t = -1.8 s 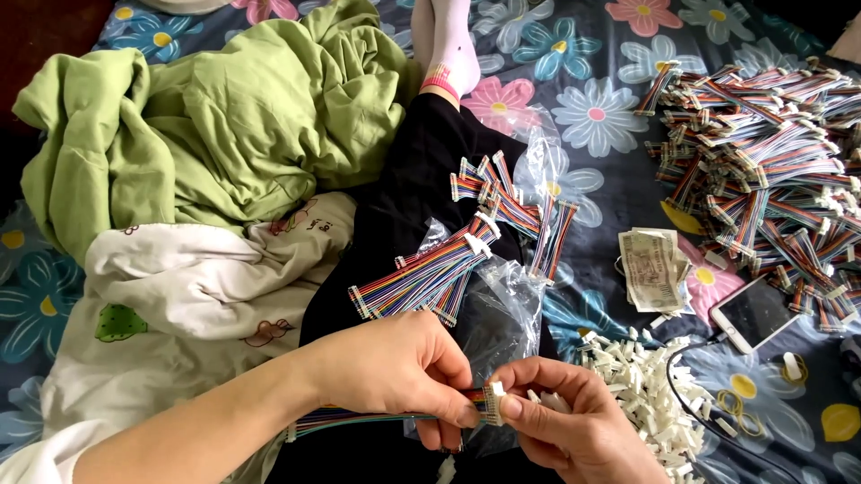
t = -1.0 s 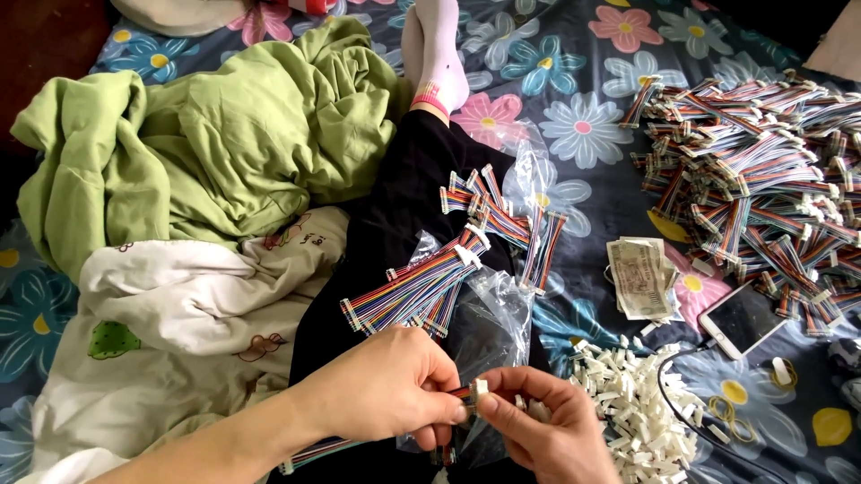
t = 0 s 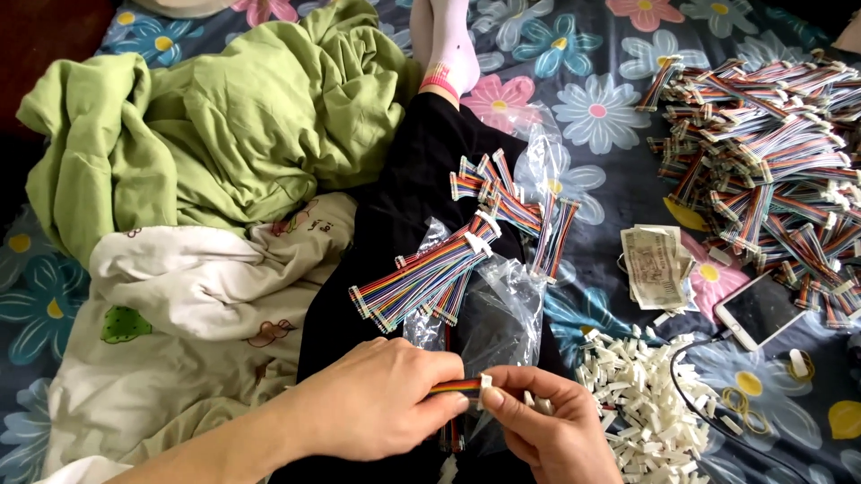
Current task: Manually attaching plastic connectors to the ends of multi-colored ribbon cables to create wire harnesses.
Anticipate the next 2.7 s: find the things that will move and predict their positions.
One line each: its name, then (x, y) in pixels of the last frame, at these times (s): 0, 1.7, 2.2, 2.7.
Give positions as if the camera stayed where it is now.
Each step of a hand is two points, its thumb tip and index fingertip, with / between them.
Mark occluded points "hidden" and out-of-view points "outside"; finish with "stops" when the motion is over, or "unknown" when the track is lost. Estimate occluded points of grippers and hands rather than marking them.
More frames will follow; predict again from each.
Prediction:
rainbow ribbon cable: (444, 389) (423, 266) stops
rainbow ribbon cable: hidden (464, 441) (481, 415) (503, 382)
white plastic connector: (486, 384) (487, 251) stops
left hand: (465, 398)/(424, 401) (444, 478)/outside (471, 465)/(492, 465) (505, 464)/(532, 433)
right hand: (486, 391)/(478, 386) outside unknown

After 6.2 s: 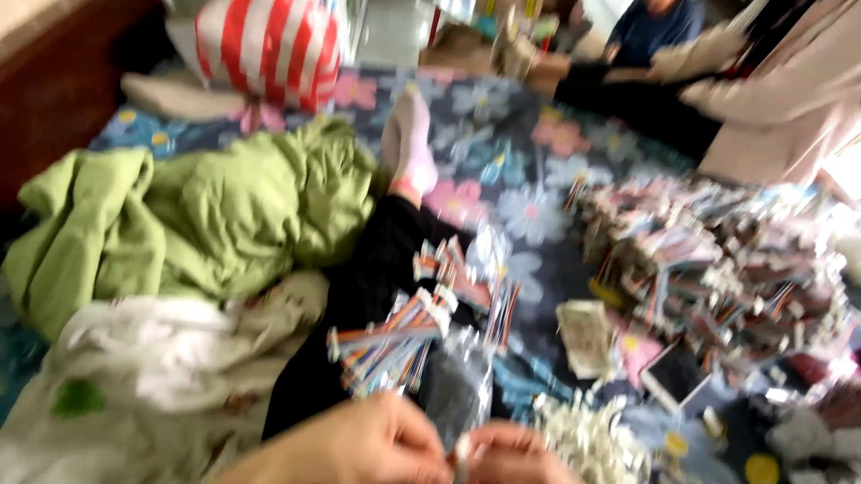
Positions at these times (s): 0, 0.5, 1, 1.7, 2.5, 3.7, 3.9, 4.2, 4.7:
rainbow ribbon cable: hidden (371, 460) (364, 461) (426, 450) (431, 445) (389, 341) stops
rainbow ribbon cable: hidden hidden hidden hidden hidden hidden (466, 461) (454, 410) (458, 389)
white plastic connector: (463, 453) (472, 448) (464, 457) (448, 454) (449, 451) (444, 323) stops
left hand: (444, 482)/outside (451, 464)/(433, 477) (444, 463)/(427, 476) (433, 466)/outside (431, 454)/(409, 481) (420, 418)/(388, 425) outside (461, 481)/(481, 460) (458, 442)/(455, 450)
right hand: (477, 457)/(464, 444) (476, 455)/(467, 441) (468, 461)/(459, 451) (445, 460)/(445, 452) (444, 461)/(446, 453) unknown

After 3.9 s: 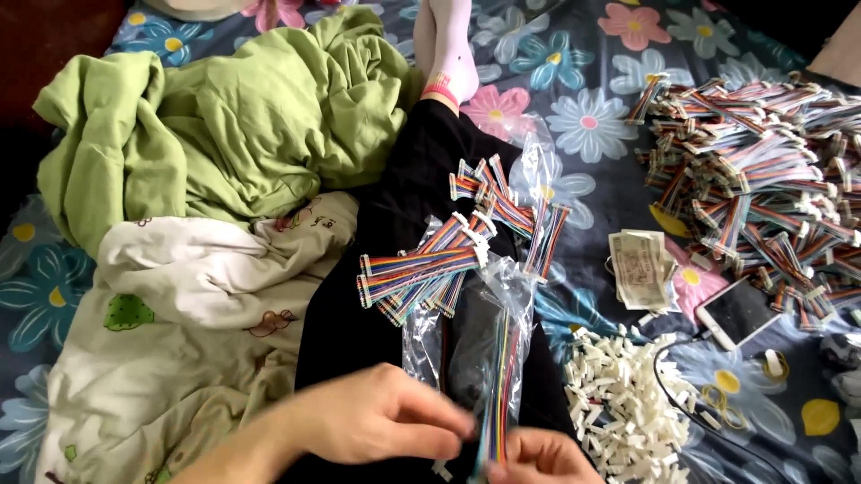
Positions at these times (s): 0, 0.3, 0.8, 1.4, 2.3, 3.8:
rainbow ribbon cable: (499, 397) (489, 349) (495, 328) (501, 327) (463, 387) hidden
left hand: (455, 451)/(477, 440) (496, 429)/(519, 406) (493, 389)/(490, 394) (507, 410)/(526, 388) (486, 360)/(496, 371) unknown
right hand: (487, 460)/(493, 471) (489, 433)/(471, 427) (490, 421)/(494, 460) (489, 417)/(473, 392) (501, 414)/(506, 430) (479, 321)/(463, 328)

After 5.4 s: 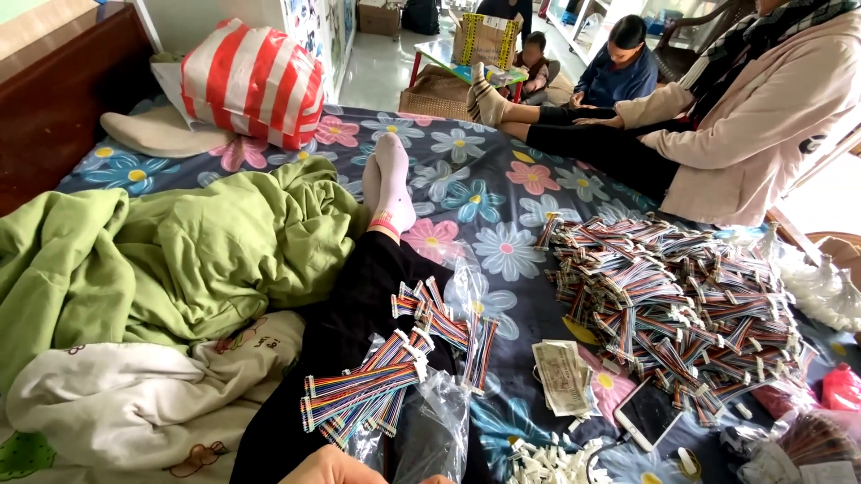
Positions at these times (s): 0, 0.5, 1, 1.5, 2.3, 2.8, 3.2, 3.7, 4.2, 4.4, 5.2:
white plastic connector: hidden hidden outside outside (445, 483) (442, 480) outside outside outside outside outside

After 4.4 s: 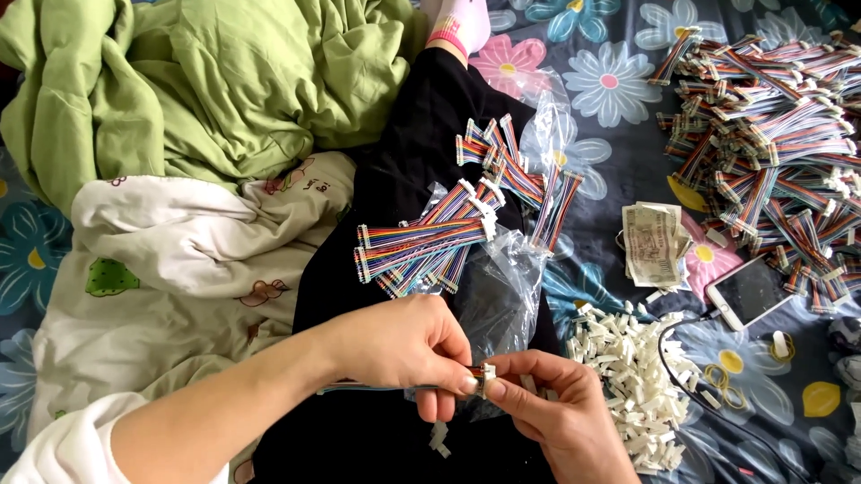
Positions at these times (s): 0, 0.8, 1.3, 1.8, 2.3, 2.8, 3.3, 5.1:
rainbow ribbon cable: (404, 389) (443, 386) (444, 391) (450, 369) (470, 372) (448, 362) (467, 292) (437, 222)
white plastic connector: (488, 375) (502, 374) (503, 378) (499, 368) (488, 374) (485, 360) (500, 292) (503, 225)
left hand: (473, 393)/(452, 409) (466, 363)/(461, 378) (461, 360)/(438, 374) (473, 383)/(456, 397) (470, 375)/(449, 398) (468, 372)/(433, 379) (459, 292)/(457, 299) unknown
right hand: (487, 386)/(483, 376) (503, 384)/(493, 375) (503, 385)/(494, 379) (497, 380)/(489, 373) (483, 381)/(476, 372) (486, 369)/(479, 359) (515, 353)/(508, 337) unknown

